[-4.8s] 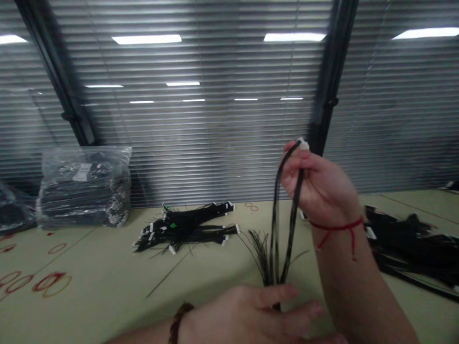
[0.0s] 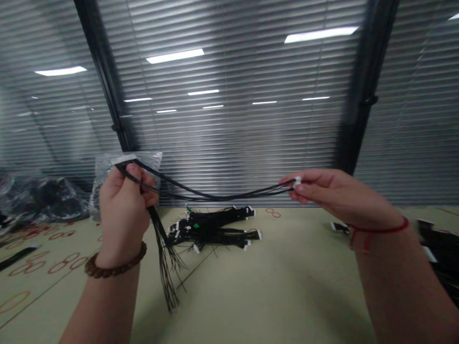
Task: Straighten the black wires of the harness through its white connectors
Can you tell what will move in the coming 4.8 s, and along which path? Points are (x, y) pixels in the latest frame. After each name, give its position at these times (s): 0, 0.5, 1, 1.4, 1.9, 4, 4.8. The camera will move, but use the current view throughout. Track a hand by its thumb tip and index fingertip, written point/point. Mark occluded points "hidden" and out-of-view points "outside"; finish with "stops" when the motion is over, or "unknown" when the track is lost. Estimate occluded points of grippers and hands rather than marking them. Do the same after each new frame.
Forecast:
black wire harness with white connectors: (190, 193) (236, 248) (245, 254) (247, 258) (307, 204) (269, 318) (258, 309)
left hand: (147, 161)/(142, 178) (248, 214)/(250, 232) (253, 224)/(259, 248) (258, 228)/(262, 252) (270, 256)/(261, 269) unknown
right hand: (291, 189)/(280, 185) (258, 211)/(247, 203) (261, 219)/(248, 204) (257, 217)/(259, 223) (343, 152)/(361, 170) (241, 302)/(251, 305) (248, 297)/(253, 293)

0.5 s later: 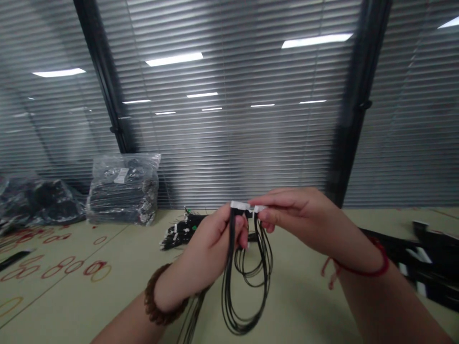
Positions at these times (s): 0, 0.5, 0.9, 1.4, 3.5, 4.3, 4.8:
black wire harness with white connectors: (235, 250) (244, 257) (246, 260) (305, 206) (268, 321) (258, 312) (255, 308)
left hand: (247, 217)/(249, 234) (252, 226)/(257, 250) (256, 230)/(261, 254) (268, 258)/(260, 272) unknown
right hand: (257, 213)/(246, 206) (260, 221)/(247, 206) (255, 219)/(258, 226) (339, 156)/(356, 174) (240, 305)/(250, 309) (247, 300)/(252, 296) (247, 282)/(248, 288)

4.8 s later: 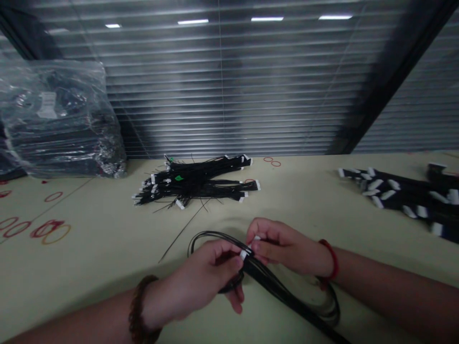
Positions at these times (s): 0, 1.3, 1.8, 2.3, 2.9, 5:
black wire harness with white connectors: (262, 274) (252, 274) (257, 266) (260, 269) (251, 266) (259, 266)
left hand: (252, 258)/(248, 266) (247, 253)/(247, 240) (247, 245)/(245, 237) (245, 245)/(245, 237) (242, 243)/(246, 243) (249, 243)/(246, 239)
right hand: (252, 245)/(250, 247) (260, 273)/(273, 293) unknown

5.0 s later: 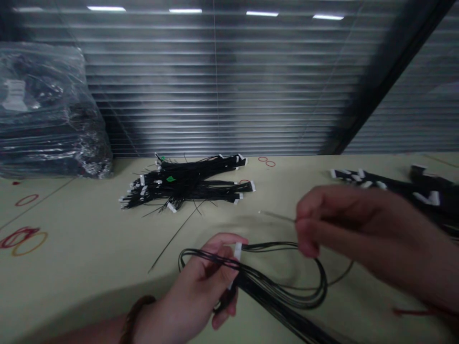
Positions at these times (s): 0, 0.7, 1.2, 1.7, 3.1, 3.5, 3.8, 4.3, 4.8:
black wire harness with white connectors: (257, 278) (250, 280) (252, 290) (253, 270) (259, 278) (253, 281) (253, 283) (255, 288) (252, 285)
left hand: (247, 255)/(242, 246) (248, 259)/(245, 253) (249, 269)/(248, 265) (239, 248)/(235, 239) (246, 257)/(242, 249) (249, 264)/(244, 253) (250, 266)/(244, 257) (252, 271)/(247, 263) (254, 269)/(248, 262)

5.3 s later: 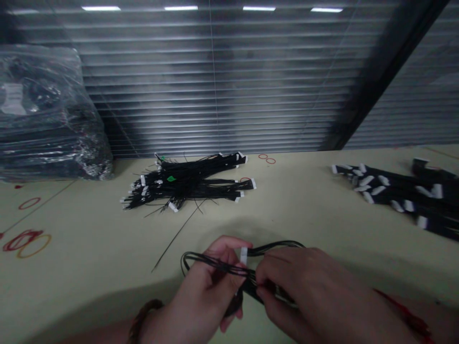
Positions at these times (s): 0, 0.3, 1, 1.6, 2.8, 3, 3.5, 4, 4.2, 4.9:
black wire harness with white connectors: (250, 279) (254, 283) (264, 277) (258, 282) (256, 268) (251, 275) (260, 273) (262, 272) (259, 272) (256, 274)
left hand: (254, 267)/(249, 255) (255, 267)/(249, 257) (249, 250)/(244, 244) (256, 267)/(249, 255) (242, 246)/(238, 238) (246, 263)/(245, 247) (246, 251)/(242, 242) (246, 251)/(242, 243) (246, 252)/(241, 243) (247, 255)/(243, 247)
right hand: (271, 285)/(267, 294) (285, 290)/(275, 299) (341, 189)/(333, 206) (277, 262)/(280, 280) (293, 248)/(301, 259) (264, 276)/(273, 299) unknown

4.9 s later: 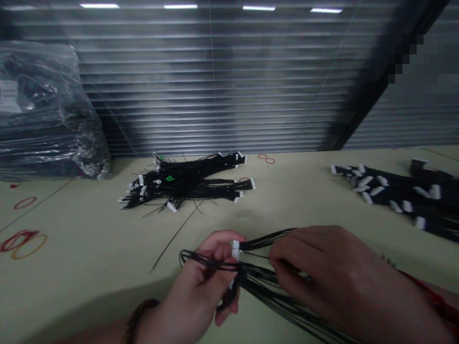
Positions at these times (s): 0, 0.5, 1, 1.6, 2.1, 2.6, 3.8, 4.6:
black wire harness with white connectors: (255, 275) (253, 278) (252, 276) (251, 278) (264, 279) (263, 280) (253, 297) (254, 271)
left hand: (246, 257)/(242, 247) (253, 261)/(246, 252) (247, 256)/(243, 248) (251, 266)/(247, 253) (248, 256)/(243, 247) (251, 260)/(244, 251) (256, 276)/(255, 271) (243, 254)/(239, 246)
right hand: (277, 257)/(284, 275) (259, 263)/(260, 274) (265, 261)/(263, 268) (269, 281)/(266, 294) (341, 206)/(344, 213) (316, 217)/(330, 230) (269, 277)/(271, 291) (308, 276)/(302, 279)

